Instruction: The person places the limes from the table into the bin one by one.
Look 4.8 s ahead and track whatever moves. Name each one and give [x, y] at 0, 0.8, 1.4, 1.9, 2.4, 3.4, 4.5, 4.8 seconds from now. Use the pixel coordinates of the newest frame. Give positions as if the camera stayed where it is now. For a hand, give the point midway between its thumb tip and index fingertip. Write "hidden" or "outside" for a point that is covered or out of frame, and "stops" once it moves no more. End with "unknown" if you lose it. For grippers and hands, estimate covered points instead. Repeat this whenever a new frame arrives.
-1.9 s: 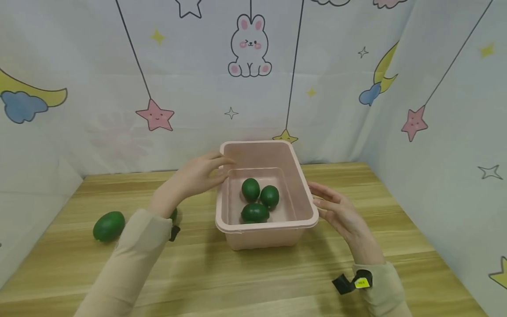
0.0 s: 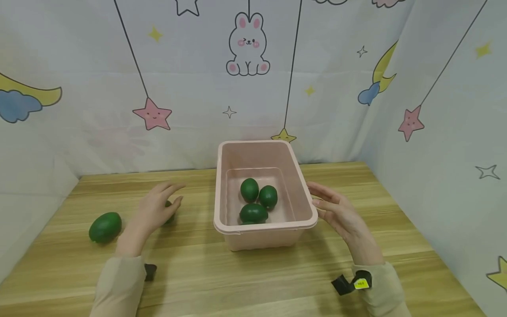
green lime: [167, 214] [167, 214] [165, 211] [167, 210] [169, 210] [171, 209] [176, 198] [177, 194]
left hand: [181, 190] [170, 197] [173, 202] [175, 204] [178, 204] [180, 205] [184, 195] [186, 190]

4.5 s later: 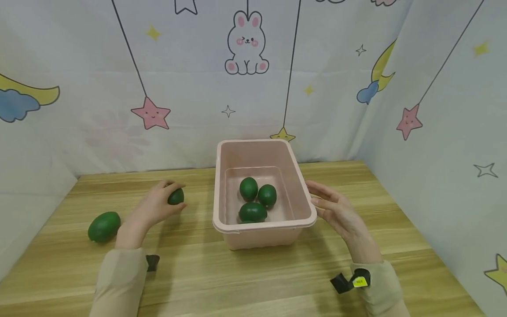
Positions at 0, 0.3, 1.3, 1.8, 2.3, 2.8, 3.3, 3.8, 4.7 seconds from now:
green lime: [175, 197] [176, 193] [187, 176] [193, 173] [202, 171] [209, 167] [221, 166] [232, 173] [242, 186]
left hand: [183, 194] [185, 190] [195, 175] [201, 172] [209, 170] [217, 168] [228, 169] [238, 178] [244, 189]

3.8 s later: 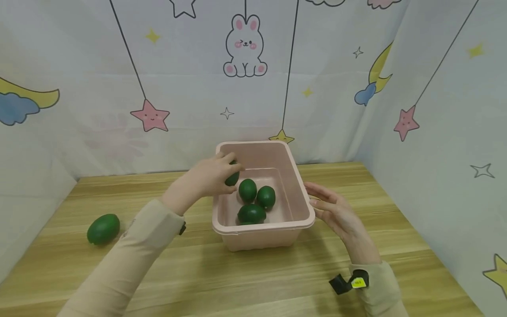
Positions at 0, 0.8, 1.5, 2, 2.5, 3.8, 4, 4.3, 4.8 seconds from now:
green lime: [231, 174] [240, 187] [246, 195] [245, 197] [245, 196] [250, 198] stops
left hand: [237, 179] [242, 191] [245, 200] [243, 201] [244, 198] [243, 200] [244, 198] [241, 196] [226, 189]

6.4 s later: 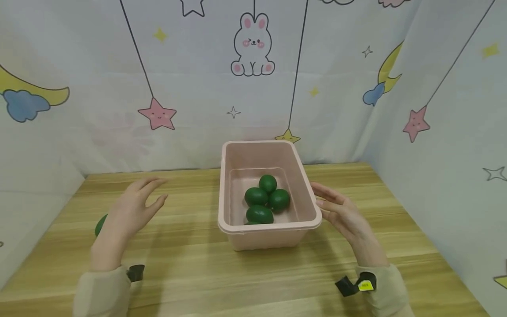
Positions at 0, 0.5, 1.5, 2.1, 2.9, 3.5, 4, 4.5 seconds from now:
green lime: [101, 225] [101, 225] [101, 225] [112, 221] [113, 220] [117, 218] [127, 213] [141, 207]
left hand: [164, 189] [140, 191] [127, 203] [122, 210] [123, 215] [126, 213] [136, 210] [150, 203]

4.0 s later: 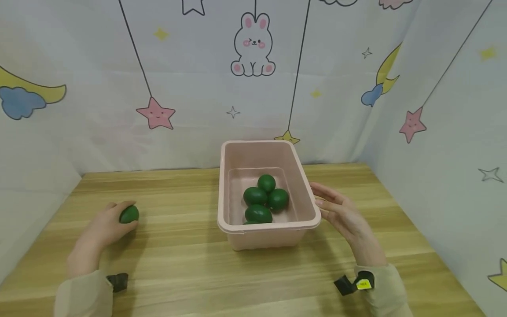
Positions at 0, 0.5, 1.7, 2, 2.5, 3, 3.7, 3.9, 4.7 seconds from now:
green lime: [128, 215] [143, 208] [175, 184] [180, 178] [188, 167] [202, 159] [226, 155] [233, 157] [249, 168]
left hand: [135, 210] [149, 203] [179, 179] [184, 173] [192, 163] [205, 156] [228, 155] [234, 156] [247, 169]

